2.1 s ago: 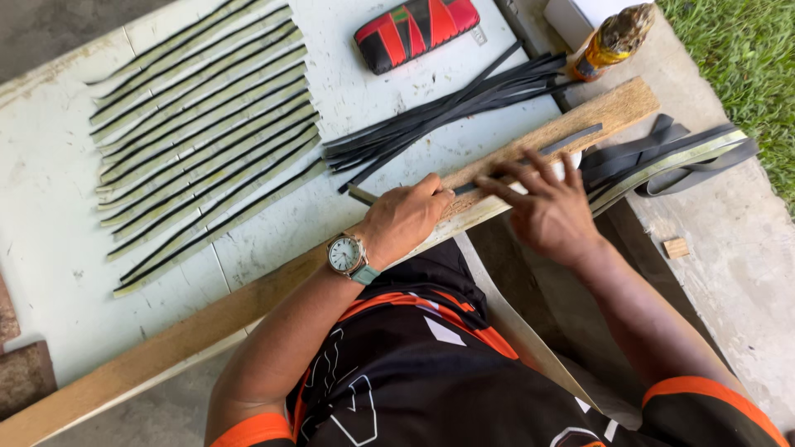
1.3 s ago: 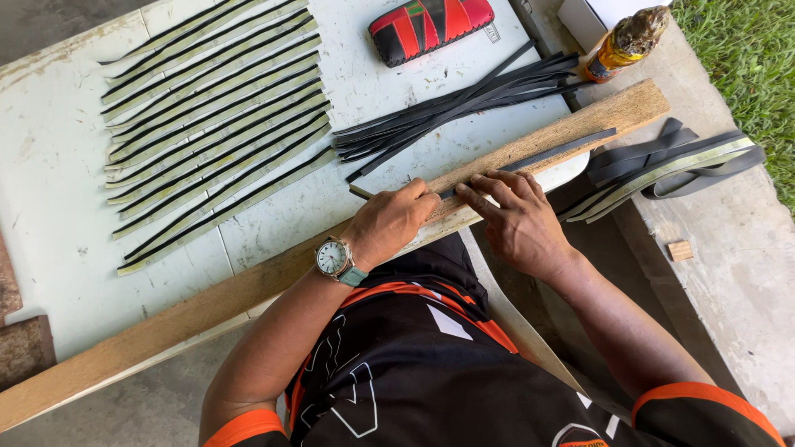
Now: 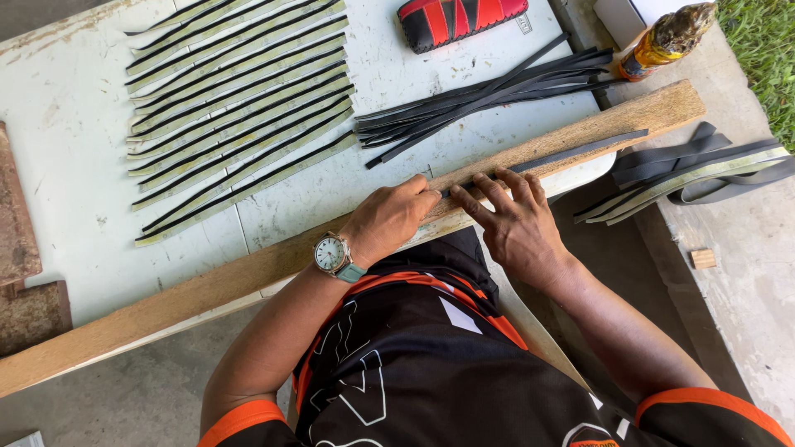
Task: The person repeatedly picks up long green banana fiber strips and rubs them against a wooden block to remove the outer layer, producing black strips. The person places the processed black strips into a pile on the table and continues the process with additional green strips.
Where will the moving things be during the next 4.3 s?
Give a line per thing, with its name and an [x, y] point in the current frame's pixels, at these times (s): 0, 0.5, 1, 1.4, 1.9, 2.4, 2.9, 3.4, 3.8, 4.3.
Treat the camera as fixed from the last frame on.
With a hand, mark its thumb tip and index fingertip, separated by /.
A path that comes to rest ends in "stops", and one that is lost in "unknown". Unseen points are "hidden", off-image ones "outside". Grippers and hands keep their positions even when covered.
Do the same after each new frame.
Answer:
long black strip: [528, 164] [524, 161] [526, 164] [524, 163] [524, 166] [524, 167] [526, 170] [537, 155] [529, 158] [514, 155]
left hand: [423, 205]/[432, 198] [399, 209]/[413, 200] [402, 211]/[412, 204] [406, 208]/[404, 210] [377, 205]/[369, 206] [399, 221]/[408, 211] [410, 213]/[408, 212] [422, 196]/[435, 203] [418, 216]/[422, 183] [409, 202]/[401, 178]
right hand: [483, 219]/[451, 185] [474, 226]/[445, 187] [467, 224]/[431, 194] [448, 222]/[423, 186] [469, 222]/[438, 186] [435, 213]/[434, 195] [424, 221]/[422, 212] [439, 216]/[445, 205] [438, 208]/[441, 198] [440, 206]/[444, 195]

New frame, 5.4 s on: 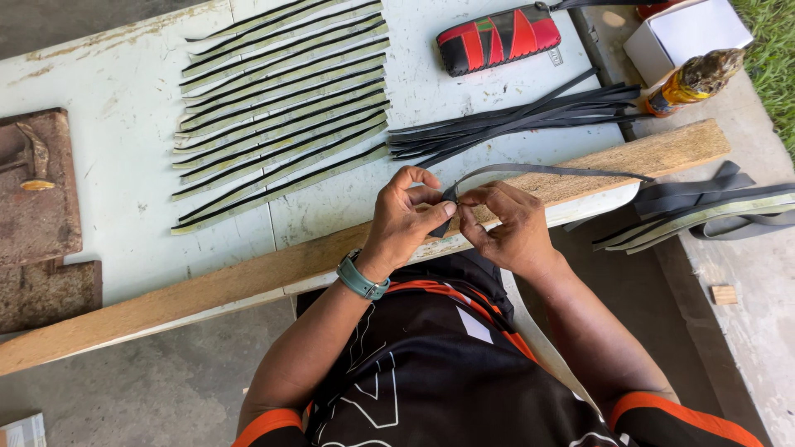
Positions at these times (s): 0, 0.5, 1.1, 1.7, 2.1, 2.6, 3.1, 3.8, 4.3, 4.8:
long black strip: [537, 169] [542, 163] [531, 177] [547, 179] [509, 197] [479, 192] [496, 172] stops
left hand: [452, 207]/[438, 185] [448, 203]/[425, 200] [429, 228]/[427, 209] [445, 247]/[438, 219] [408, 219]/[405, 218] [416, 222]/[419, 208] [401, 224]/[416, 214] [406, 227]/[414, 211] [391, 231]/[402, 222] [390, 230]/[399, 221]
right hand: [463, 210]/[466, 201] [469, 217]/[475, 219] [709, 147]/[748, 130] [467, 233]/[471, 152] [521, 210]/[503, 184] [482, 207]/[472, 186] [452, 225]/[435, 206] [449, 228]/[430, 205] [449, 235]/[424, 204] [446, 239]/[416, 208]

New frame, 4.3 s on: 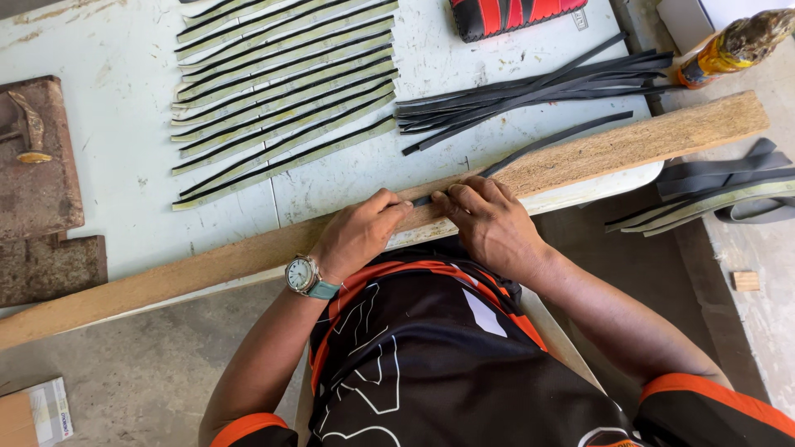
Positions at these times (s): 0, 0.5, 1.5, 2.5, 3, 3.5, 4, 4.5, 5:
long black strip: [515, 155] [514, 159] [512, 156] [533, 157] [541, 150] [539, 154] [541, 149] [540, 149] [536, 134]
left hand: [398, 219]/[410, 208] [397, 217]/[407, 207] [373, 216]/[392, 211] [435, 227]/[432, 193] [451, 230]/[443, 184] [447, 222]/[448, 190] [433, 202]/[433, 189] [447, 204]/[437, 177] [446, 205]/[438, 174]
right hand: [459, 224]/[434, 191] [456, 228]/[424, 195] [434, 232]/[405, 200] [503, 223]/[485, 177] [503, 220]/[486, 176] [501, 225]/[484, 179] [501, 216]/[487, 174] [466, 218]/[470, 204] [466, 216]/[471, 209]

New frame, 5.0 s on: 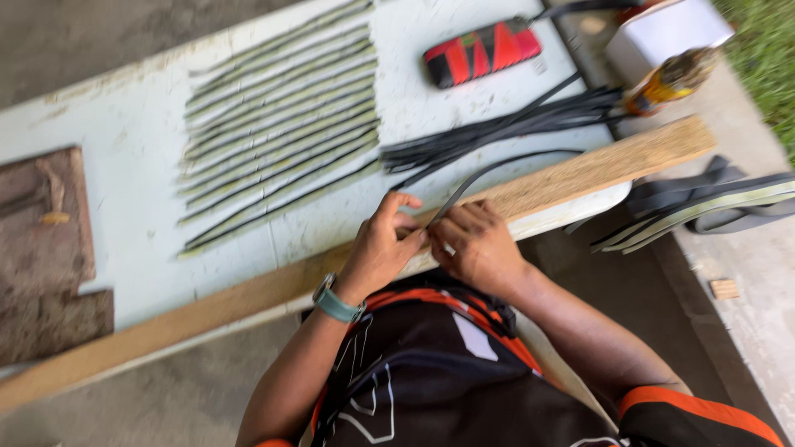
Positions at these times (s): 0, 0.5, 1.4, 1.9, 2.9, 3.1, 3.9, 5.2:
long black strip: [491, 166] [494, 171] [476, 208] [475, 208] [416, 278] [385, 272] [324, 288] [309, 286]
left hand: [421, 235]/[412, 207] [406, 230]/[399, 200] [410, 265]/[408, 258] [406, 276]/[398, 268] [304, 284]/[305, 283] [268, 286]/[270, 284] [414, 262]/[421, 244] [417, 259]/[417, 258]
right hand: [439, 242]/[442, 235] [546, 180]/[547, 174] [427, 270]/[430, 262] [422, 289]/[422, 264] [432, 290]/[439, 288] [482, 275]/[487, 277] [455, 248]/[446, 244] [458, 100]/[427, 58]

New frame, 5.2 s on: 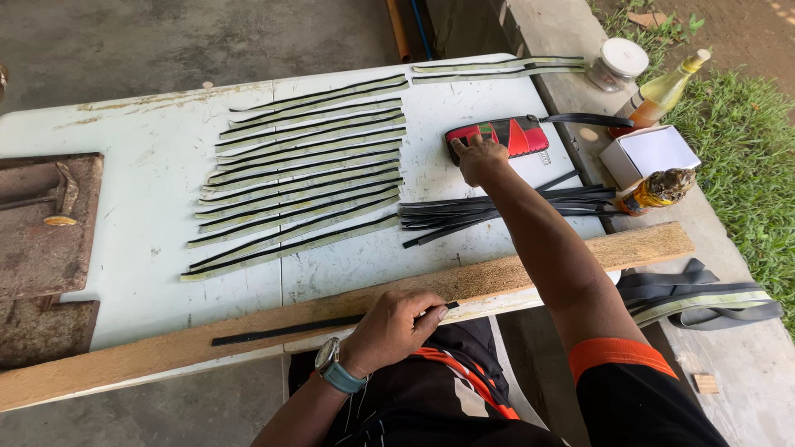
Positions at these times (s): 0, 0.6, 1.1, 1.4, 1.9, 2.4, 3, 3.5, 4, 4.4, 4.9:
long black strip: [333, 323] [336, 331] [369, 338] [363, 360] [379, 364] [579, 307] [618, 307] [575, 258] [568, 202] [525, 214] [525, 214]
left hand: [445, 311]/[443, 309] [434, 298]/[432, 296] [446, 275]/[442, 271] [443, 285]/[442, 284] [463, 291]/[458, 294] [486, 339]/[477, 345] [455, 369]/[451, 374] [405, 285]/[383, 299] [426, 226]/[414, 229] [394, 265]/[388, 249] [347, 285]/[352, 280]
right hand: [476, 175]/[453, 135] [468, 169]/[456, 125] [447, 265]/[444, 266] [446, 268]/[450, 267] [473, 260]/[471, 273] [659, 206]/[640, 220] [781, 209]/[748, 222] [703, 184]/[710, 191] [696, 144]/[708, 131] [483, 203]/[478, 195] [401, 214]/[399, 204]

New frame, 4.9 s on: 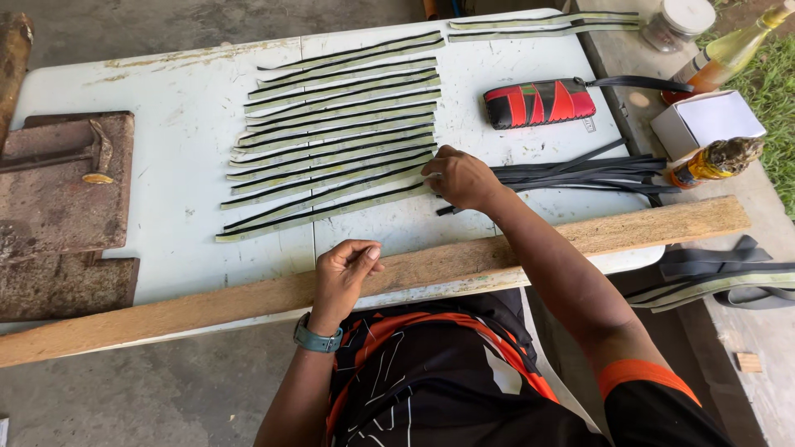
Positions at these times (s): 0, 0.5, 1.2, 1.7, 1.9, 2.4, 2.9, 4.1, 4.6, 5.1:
green and black strip: [325, 212] [325, 224] [375, 209] [422, 267] [428, 265] [436, 259] [451, 260] [470, 240] [474, 238] [457, 241]
left hand: [374, 253]/[379, 248] [400, 231]/[395, 206] [294, 182]/[297, 178] [303, 279]/[296, 269] [304, 278]/[300, 271] [297, 283]/[290, 274] [523, 249]/[515, 245] [514, 241]/[526, 236] [512, 246]/[525, 243] [507, 248]/[508, 249]
right hand: [429, 183]/[427, 174] [435, 208]/[437, 205] [436, 237]/[420, 238] [522, 248]/[514, 241] [526, 243]/[520, 239] [528, 242]/[522, 234] [529, 244]/[529, 237] [544, 242]/[541, 234] [548, 249]/[545, 238] [554, 247]/[547, 225]

